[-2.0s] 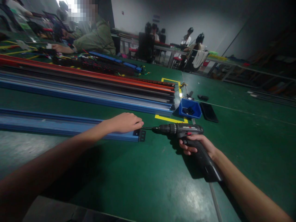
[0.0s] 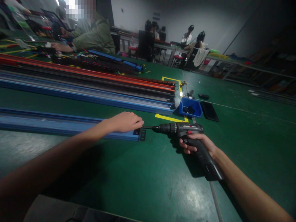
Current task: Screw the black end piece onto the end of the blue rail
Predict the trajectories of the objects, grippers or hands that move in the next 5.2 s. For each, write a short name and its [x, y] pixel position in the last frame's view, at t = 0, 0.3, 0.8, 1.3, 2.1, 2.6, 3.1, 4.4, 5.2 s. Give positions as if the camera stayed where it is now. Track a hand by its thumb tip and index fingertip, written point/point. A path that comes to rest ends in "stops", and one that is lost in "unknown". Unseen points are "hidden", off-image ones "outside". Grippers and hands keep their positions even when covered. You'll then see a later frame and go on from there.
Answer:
right hand: [187, 136]/[181, 141] [187, 136]/[181, 141] [188, 137]/[182, 142] [190, 141]/[179, 143] stops

